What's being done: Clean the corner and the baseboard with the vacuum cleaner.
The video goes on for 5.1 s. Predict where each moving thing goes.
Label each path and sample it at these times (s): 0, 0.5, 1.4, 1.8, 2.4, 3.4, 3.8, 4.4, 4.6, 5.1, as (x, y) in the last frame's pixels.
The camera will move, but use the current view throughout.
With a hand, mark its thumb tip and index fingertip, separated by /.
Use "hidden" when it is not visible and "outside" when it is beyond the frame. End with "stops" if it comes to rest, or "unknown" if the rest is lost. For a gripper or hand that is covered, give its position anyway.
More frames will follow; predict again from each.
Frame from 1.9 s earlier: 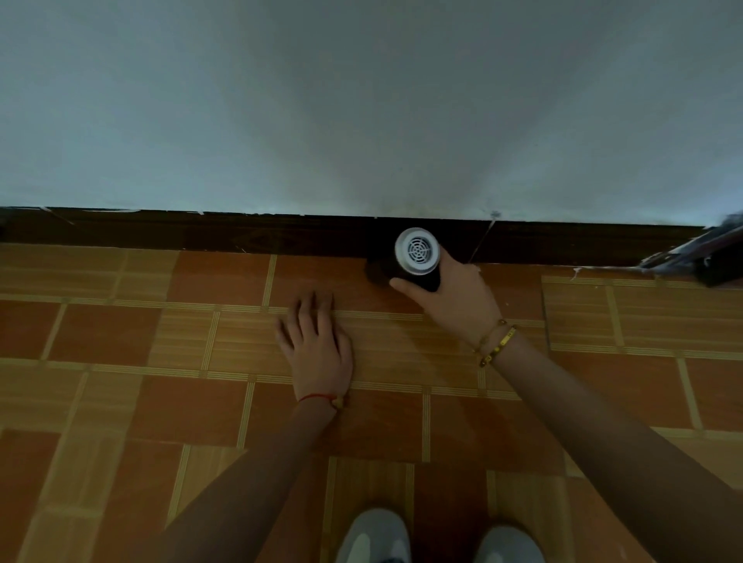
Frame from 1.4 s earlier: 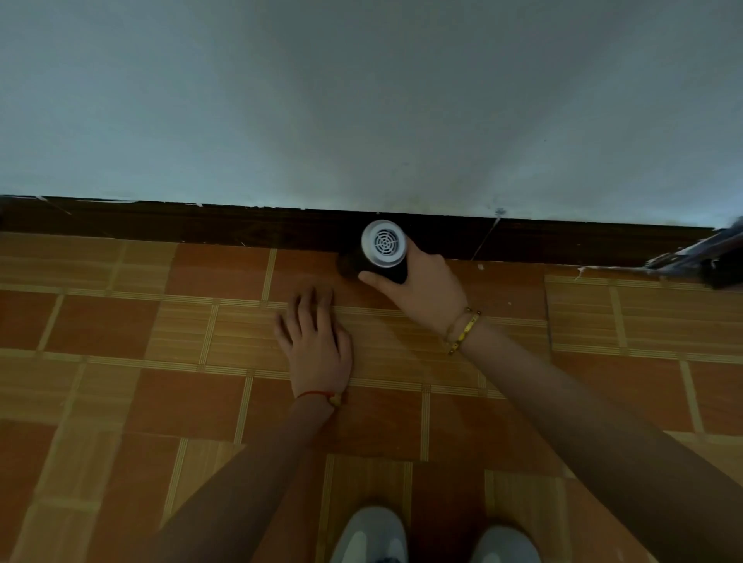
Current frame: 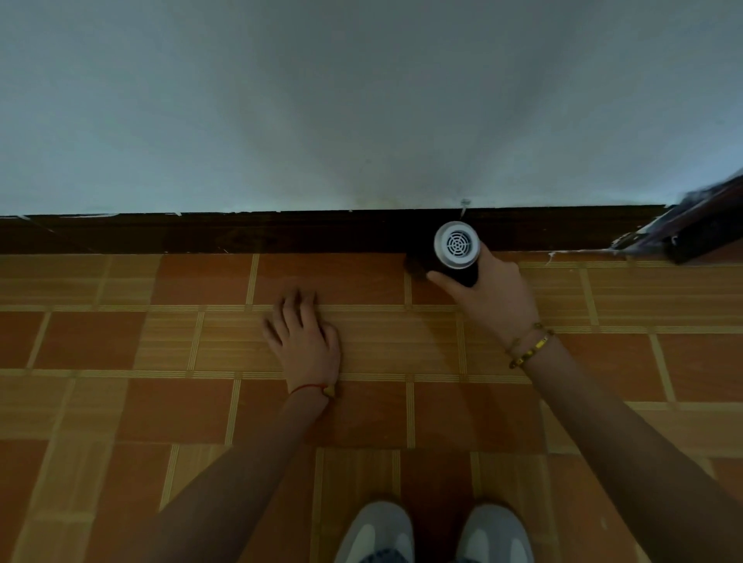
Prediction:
black handheld vacuum cleaner: (448, 257) (480, 262) (534, 264) (531, 278) (522, 262) (423, 261) (353, 255) (293, 251) (248, 249) (306, 248)
left hand: (322, 323)/(308, 297) (361, 317)/(349, 290) (362, 318)/(350, 290) (361, 318)/(349, 293) (361, 318)/(349, 292) (331, 320)/(320, 295) (303, 324)/(287, 302) (302, 323)/(285, 300) (303, 323)/(286, 307) (304, 324)/(289, 302)
right hand: (428, 271)/(458, 238) (462, 278)/(491, 246) (510, 279)/(539, 257) (510, 296)/(529, 272) (498, 274)/(527, 254) (403, 276)/(428, 241) (336, 269)/(357, 233) (277, 269)/(298, 227) (232, 265)/(252, 227) (293, 267)/(309, 223)

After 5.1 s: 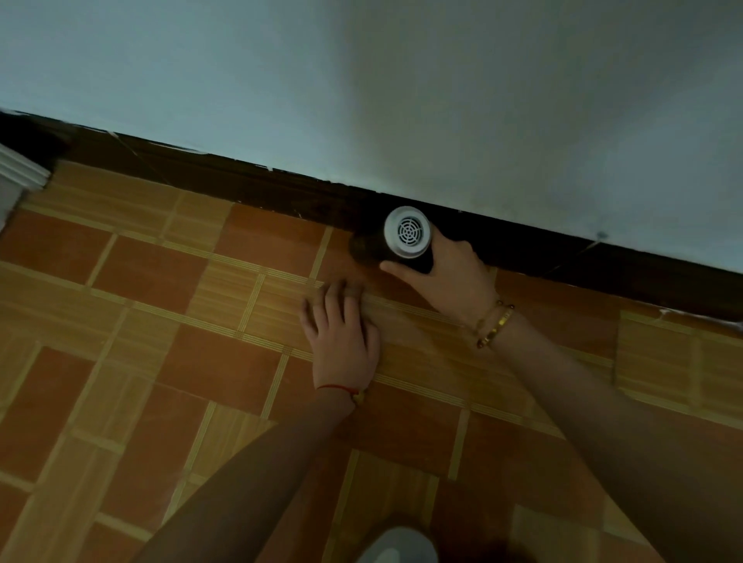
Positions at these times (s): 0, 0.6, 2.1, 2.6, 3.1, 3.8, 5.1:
black handheld vacuum cleaner: (397, 243) (509, 276) (637, 325) (677, 329) (719, 339) outside outside
left hand: (366, 318)/(354, 289) (366, 320)/(357, 292) (480, 341)/(474, 311) (517, 354)/(512, 321) (565, 368)/(552, 330) stops
right hand: (380, 260)/(405, 214) (489, 296)/(520, 253) (618, 341)/(652, 300) (670, 350)/(683, 298) (705, 359)/(715, 313) outside outside

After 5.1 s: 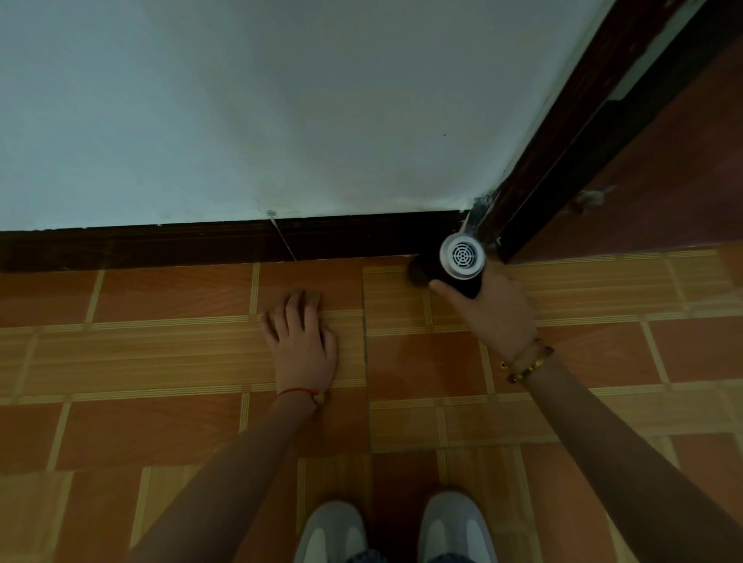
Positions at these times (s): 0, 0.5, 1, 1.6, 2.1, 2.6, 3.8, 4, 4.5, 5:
black handheld vacuum cleaner: (452, 266) (479, 264) (494, 265) (507, 256) (448, 276) (433, 267) (488, 258) (490, 264) (379, 263) (299, 261)
left hand: (324, 325)/(313, 299) (324, 327)/(313, 299) (324, 326)/(314, 300) (325, 327)/(313, 300) (324, 326)/(313, 300) (324, 327)/(313, 299) (325, 325)/(313, 299) (325, 326)/(313, 298) (318, 328)/(310, 302) (284, 348)/(271, 319)
right hand: (432, 280)/(457, 258) (456, 276)/(490, 251) (474, 278)/(504, 255) (484, 268)/(519, 242) (432, 290)/(460, 263) (417, 281)/(449, 244) (465, 273)/(498, 249) (464, 277)/(496, 257) (360, 280)/(385, 242) (280, 279)/(302, 238)

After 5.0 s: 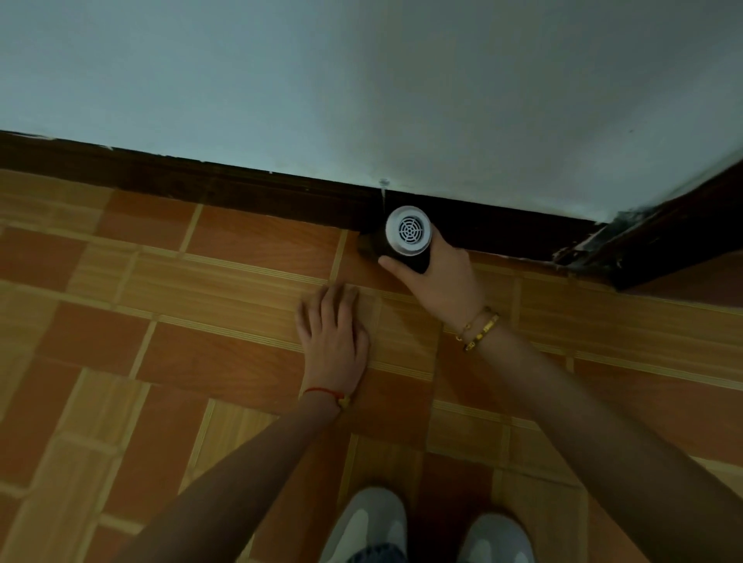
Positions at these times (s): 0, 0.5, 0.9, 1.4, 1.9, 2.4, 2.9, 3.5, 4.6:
black handheld vacuum cleaner: (399, 241) (432, 246) (536, 270) (614, 287) (637, 292) (628, 294) (612, 296) (614, 298) (582, 281)
left hand: (357, 323)/(350, 291) (358, 325)/(351, 293) (372, 319)/(365, 292) (436, 318)/(431, 291) (439, 320)/(433, 291) (437, 320)/(434, 291) (438, 322)/(433, 291) (442, 325)/(439, 294) (449, 344)/(435, 313)
right hand: (379, 256)/(406, 217) (414, 263)/(440, 223) (510, 287)/(539, 254) (583, 297)/(626, 278) (604, 298)/(653, 280) (597, 302)/(646, 285) (583, 304)/(627, 286) (593, 313)/(635, 280) (566, 301)/(585, 260)

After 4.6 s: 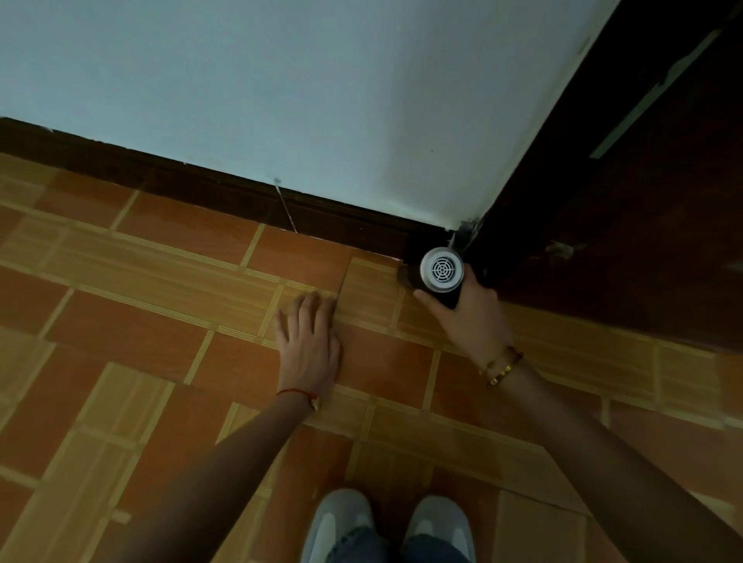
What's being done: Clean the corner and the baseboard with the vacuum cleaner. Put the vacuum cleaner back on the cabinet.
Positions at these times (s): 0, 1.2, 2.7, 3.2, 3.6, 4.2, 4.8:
black handheld vacuum cleaner: (434, 276) (443, 256) hidden hidden hidden hidden hidden
left hand: (331, 328)/(327, 302) (312, 309)/(311, 286) unknown
right hand: (415, 290)/(443, 261) (422, 259)/(440, 297) unknown

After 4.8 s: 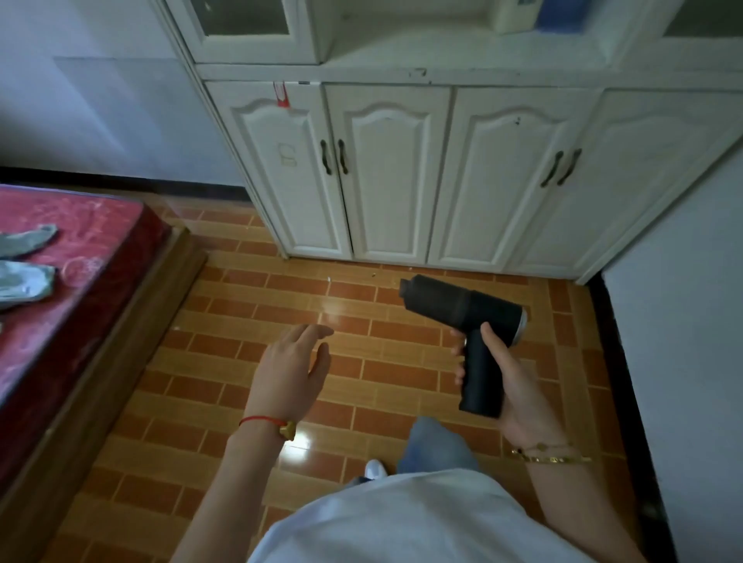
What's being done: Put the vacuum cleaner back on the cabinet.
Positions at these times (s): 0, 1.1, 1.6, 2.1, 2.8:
black handheld vacuum cleaner: (478, 323) (421, 70) (408, 3) outside (377, 1)
left hand: (325, 346)/(332, 332) (333, 90)/(338, 85) (352, 46)/(356, 39) (358, 54)/(360, 48) (358, 54)/(360, 46)
right hand: (476, 328)/(446, 332) (424, 65)/(407, 82) outside/(402, 10) outside outside/(381, 20)

